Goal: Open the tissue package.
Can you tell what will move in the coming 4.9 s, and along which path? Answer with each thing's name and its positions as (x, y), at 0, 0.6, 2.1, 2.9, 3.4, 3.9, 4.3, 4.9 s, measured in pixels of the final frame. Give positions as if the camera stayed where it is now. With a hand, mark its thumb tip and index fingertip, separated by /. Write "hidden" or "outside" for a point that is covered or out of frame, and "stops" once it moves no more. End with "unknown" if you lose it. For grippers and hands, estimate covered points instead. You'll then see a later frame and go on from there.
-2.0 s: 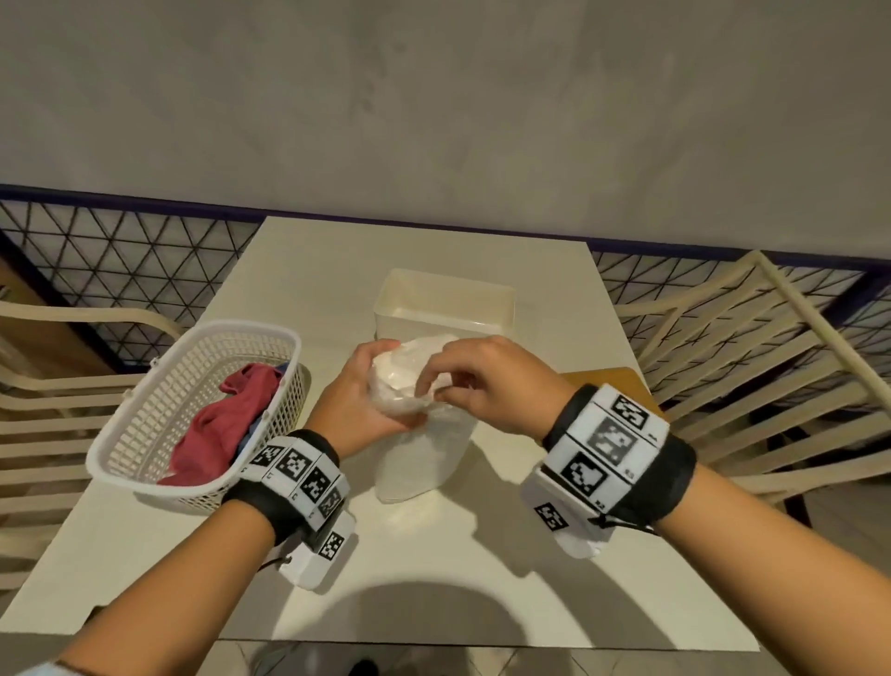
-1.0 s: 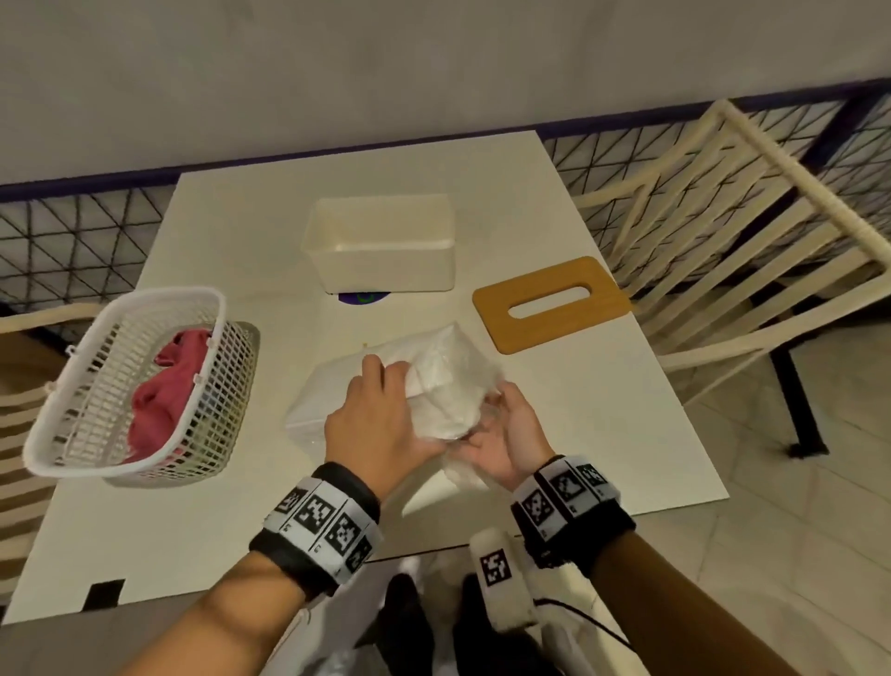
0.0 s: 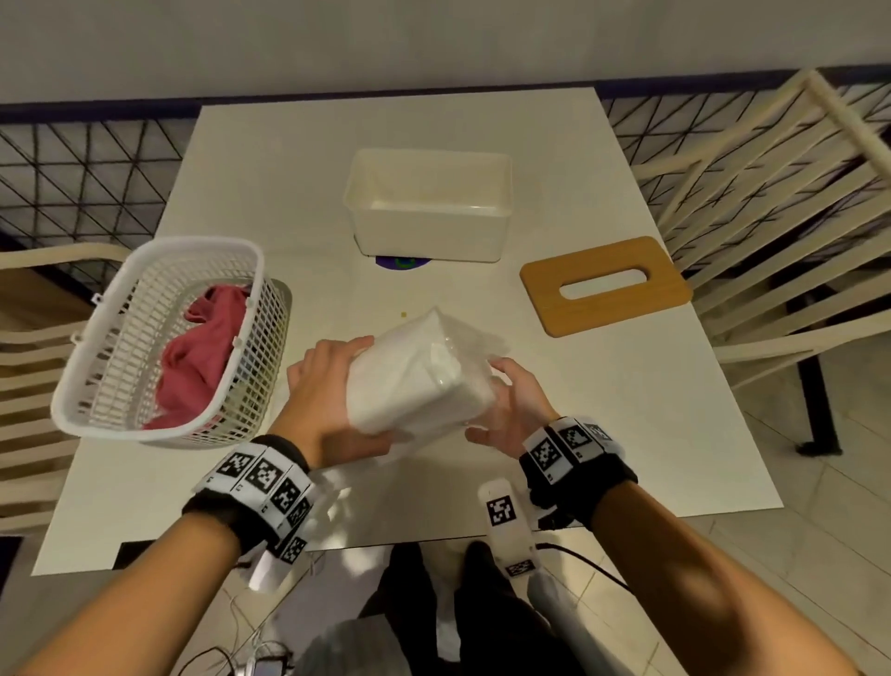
stack of white tissues: (397, 386) (395, 411) (411, 410) (405, 399) (409, 396) (412, 403) (410, 402) (404, 401)
clear plastic tissue wrapper: (406, 385) (402, 408) (416, 412) (412, 401) (422, 395) (423, 398) (420, 396) (412, 398)
left hand: (400, 441)/(374, 340) (401, 469)/(380, 378) (428, 484)/(418, 386) (482, 367)/(447, 364) (446, 332)/(450, 366) (444, 320)/(456, 348) (435, 319)/(448, 344) (432, 317)/(440, 338)
right hand: (488, 359)/(462, 376) (477, 364)/(473, 357) (488, 385)/(503, 416) (462, 337)/(452, 343) (496, 420)/(483, 432) (467, 410)/(479, 415) (469, 397)/(476, 394) (453, 362)/(467, 380)

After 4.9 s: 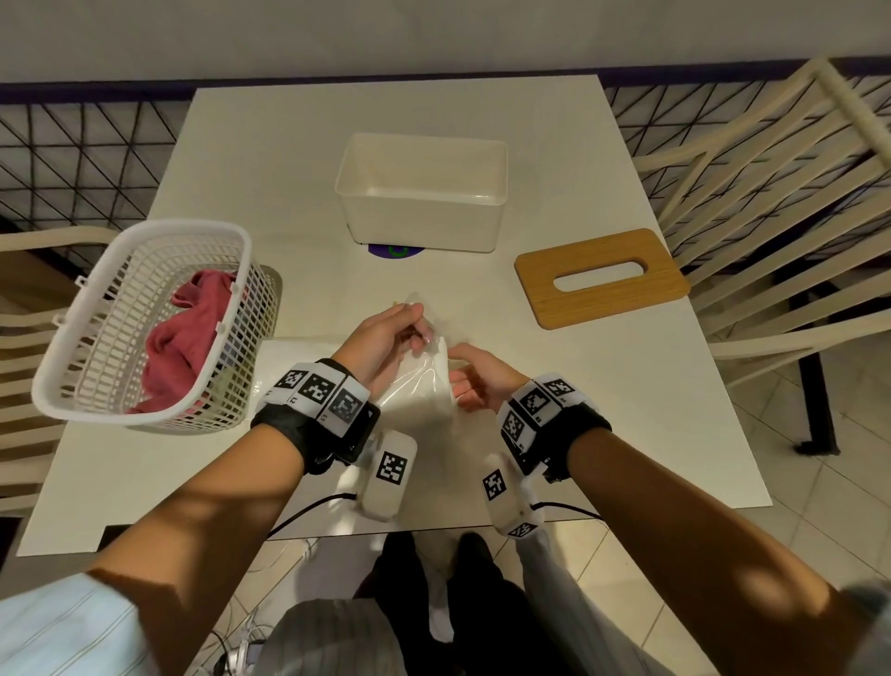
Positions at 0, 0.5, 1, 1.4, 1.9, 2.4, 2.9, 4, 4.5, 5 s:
stack of white tissues: (390, 390) (383, 381) (373, 385) (369, 384) (363, 377) (363, 376) (363, 382) (381, 375) (387, 381) (406, 377)
clear plastic tissue wrapper: (398, 387) (392, 378) (383, 382) (381, 382) (377, 375) (377, 374) (377, 379) (393, 370) (391, 375) (406, 372)
left hand: (420, 305)/(426, 327) (428, 402)/(414, 330) (381, 441)/(394, 338) (384, 437)/(387, 336) (382, 426)/(379, 328) (385, 424)/(376, 325) (386, 429)/(382, 328) (362, 433)/(318, 334) (278, 355)/(277, 385) (300, 338)/(295, 357)
right hand: (441, 352)/(455, 370) (418, 353)/(446, 374) (416, 352)/(422, 362) (406, 348)/(420, 372) (405, 343)/(422, 362) (416, 347)/(416, 353) (396, 355)/(400, 367) (417, 359)/(426, 358) (439, 349)/(435, 350) (459, 332)/(452, 342)

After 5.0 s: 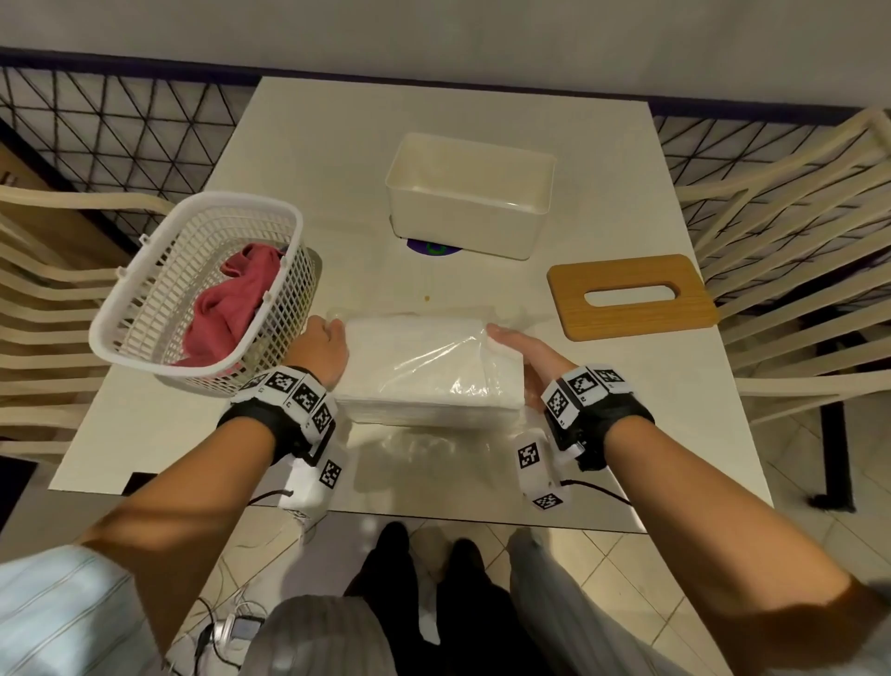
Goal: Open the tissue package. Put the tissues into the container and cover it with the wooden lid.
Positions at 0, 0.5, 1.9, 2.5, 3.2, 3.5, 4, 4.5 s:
stack of white tissues: (432, 368) (439, 366) (696, 206) (510, 19) (477, 106) (480, 158) (471, 175) (465, 188)
left hand: (336, 318)/(327, 336) (331, 316)/(328, 330) (371, 286)/(330, 292) (407, 196)/(454, 220) (423, 69)/(425, 83) (427, 136)/(420, 150) (420, 159)/(390, 123) (399, 156)/(393, 131)
right hand: (490, 330)/(481, 339) (490, 354)/(514, 346) (806, 143)/(777, 145) outside (538, 89)/(537, 94) (526, 135)/(532, 143) (512, 145)/(549, 153) (518, 177)/(550, 151)

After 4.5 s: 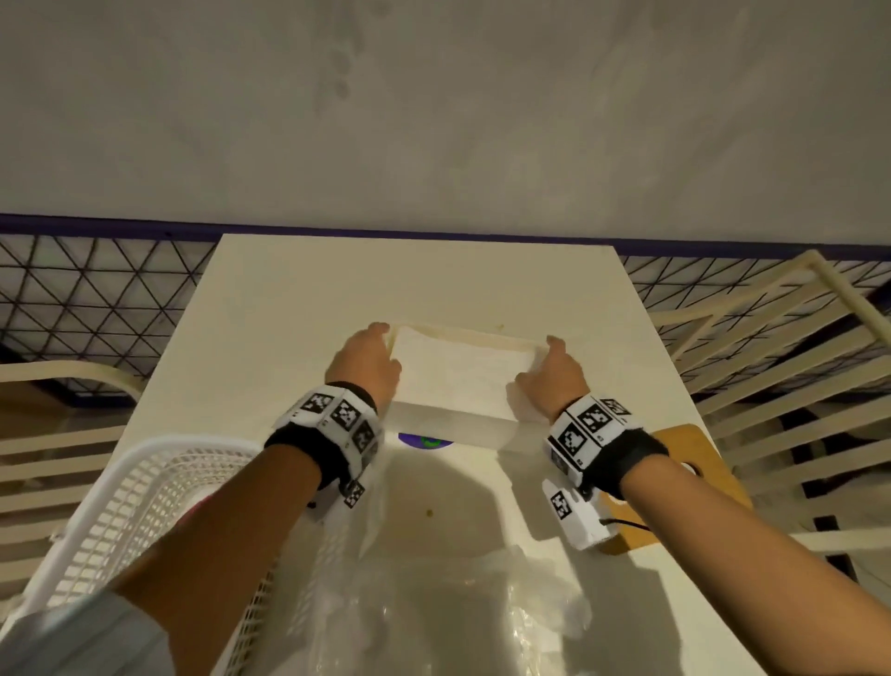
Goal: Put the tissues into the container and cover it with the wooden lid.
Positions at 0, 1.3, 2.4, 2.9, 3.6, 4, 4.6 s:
slotted wooden lid: (668, 485) (658, 440) (456, 386) (463, 389) (456, 393) (464, 393) (439, 392)
white rectangular container: (459, 397) (460, 418) (443, 454) (475, 450) (475, 450) (481, 450) (471, 451)
left hand: (390, 359)/(380, 325) (397, 446)/(363, 400) (395, 448)/(369, 397) (426, 379)/(388, 340) (425, 380)/(395, 350) (452, 388)/(428, 396) (475, 391)/(459, 396)
right hand: (525, 375)/(552, 339) (640, 500)/(634, 441) (427, 446)/(416, 398) (524, 373)/(520, 344) (521, 373)/(518, 344) (522, 382)/(534, 369) (529, 384)/(533, 371)

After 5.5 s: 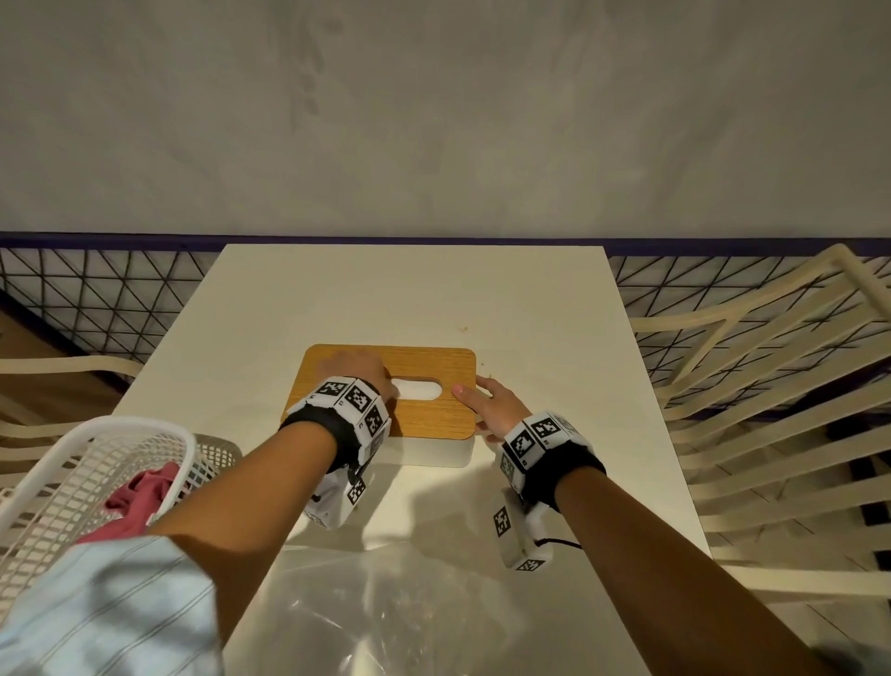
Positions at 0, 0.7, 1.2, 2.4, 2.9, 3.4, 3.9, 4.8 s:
stack of white tissues: (415, 390) (404, 389) (401, 381) (381, 401) (370, 390) (391, 374) (388, 375) (388, 365)
left hand: (392, 391)/(378, 395) (395, 367)/(378, 376) (370, 362)/(363, 359) (349, 417)/(381, 364) (335, 384)/(332, 371) (343, 375)/(333, 366) (332, 361)/(331, 367) (328, 438)/(311, 379)
right hand: (452, 383)/(470, 374) (420, 381)/(427, 357) (410, 360)/(417, 372) (381, 397)/(382, 395) (367, 388)/(356, 347) (430, 391)/(449, 372) (433, 372)/(435, 370) (443, 428)/(467, 397)

